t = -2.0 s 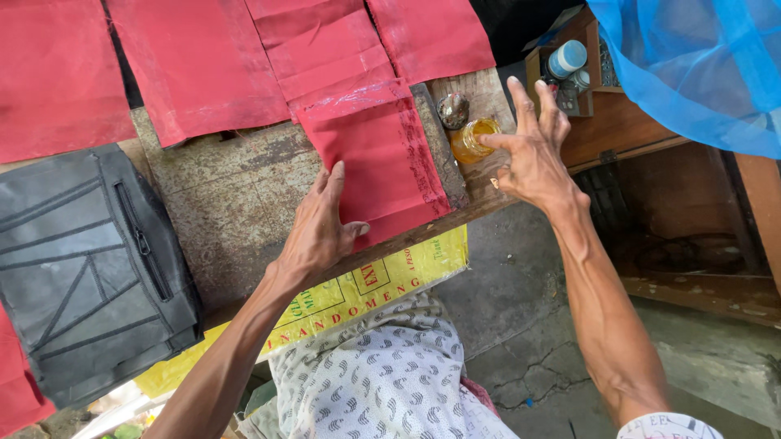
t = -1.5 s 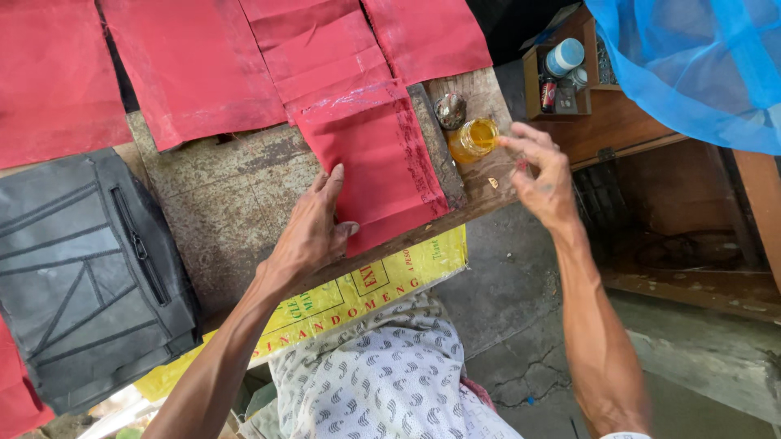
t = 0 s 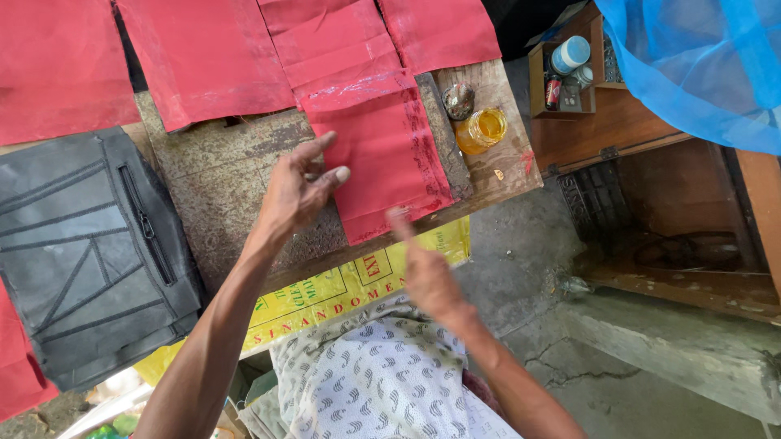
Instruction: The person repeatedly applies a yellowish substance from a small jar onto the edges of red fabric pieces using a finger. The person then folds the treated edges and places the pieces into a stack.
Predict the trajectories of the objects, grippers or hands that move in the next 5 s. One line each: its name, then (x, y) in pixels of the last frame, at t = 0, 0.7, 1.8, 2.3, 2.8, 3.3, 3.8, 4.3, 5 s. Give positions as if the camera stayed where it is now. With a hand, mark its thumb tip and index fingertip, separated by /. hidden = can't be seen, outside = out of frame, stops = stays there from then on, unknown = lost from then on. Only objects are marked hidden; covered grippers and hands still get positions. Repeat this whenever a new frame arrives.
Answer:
red fabric piece with glued edges: (383, 161) (383, 161) (375, 150) (417, 128) (341, 122) (343, 155) (373, 158) stops
left hand: (346, 174)/(331, 133) (350, 104)/(287, 36) (338, 89)/(371, 82) (388, 92)/(425, 45) (287, 170)/(260, 131) (289, 205)/(280, 171) (325, 210)/(313, 172) (325, 214)/(313, 178) (323, 215)/(317, 179)
right hand: (415, 264)/(400, 210) (399, 276)/(365, 223) (370, 279)/(346, 217) (450, 250)/(458, 206) (459, 170)/(444, 143) (429, 175)/(464, 143) (462, 188)/(506, 160) (511, 156)/(487, 124) (520, 159)/(498, 133)

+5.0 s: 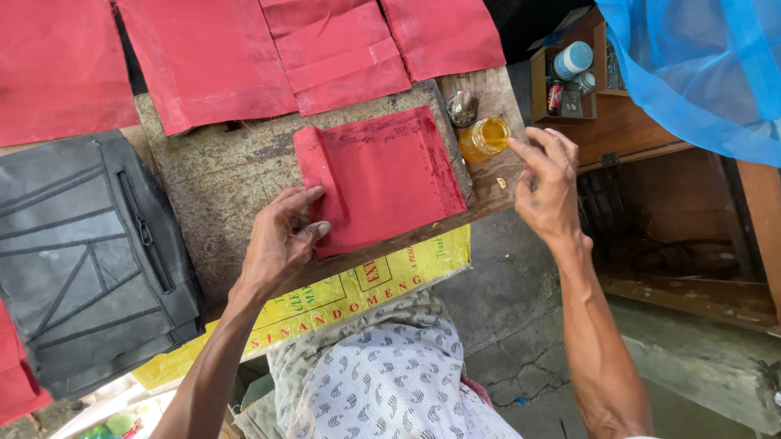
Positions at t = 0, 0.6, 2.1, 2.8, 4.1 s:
left hand: (326, 228)/(320, 190) (317, 227)/(305, 182) (308, 195)/(306, 179) (312, 189)/(254, 141) (312, 180)/(250, 123)
right hand: (529, 173)/(507, 146) (440, 270)/(441, 206) (363, 287)/(321, 236) (445, 255)/(423, 199) (418, 296)/(418, 230)

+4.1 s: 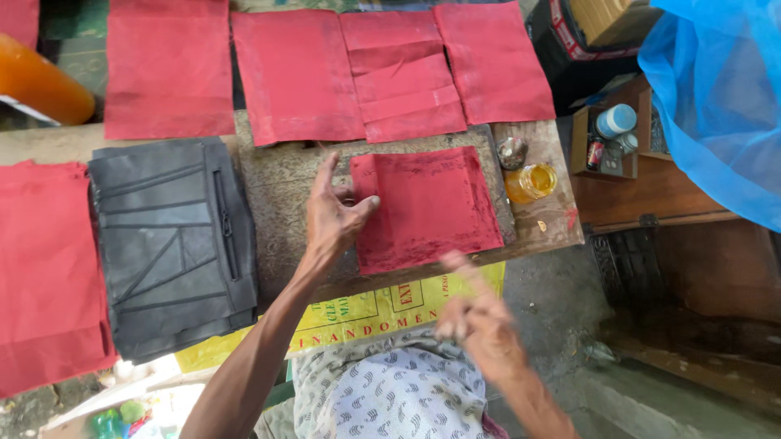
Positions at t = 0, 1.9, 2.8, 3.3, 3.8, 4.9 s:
red fabric piece with glued edges: (426, 207) outside outside outside outside hidden
plain red fabric piece: (44, 274) (44, 274) (44, 274) (44, 274) (44, 274) (55, 142)
left hand: (375, 199)/(332, 146) outside outside outside outside outside
right hand: (461, 315)/(466, 253) outside outside outside outside (367, 209)/(375, 163)

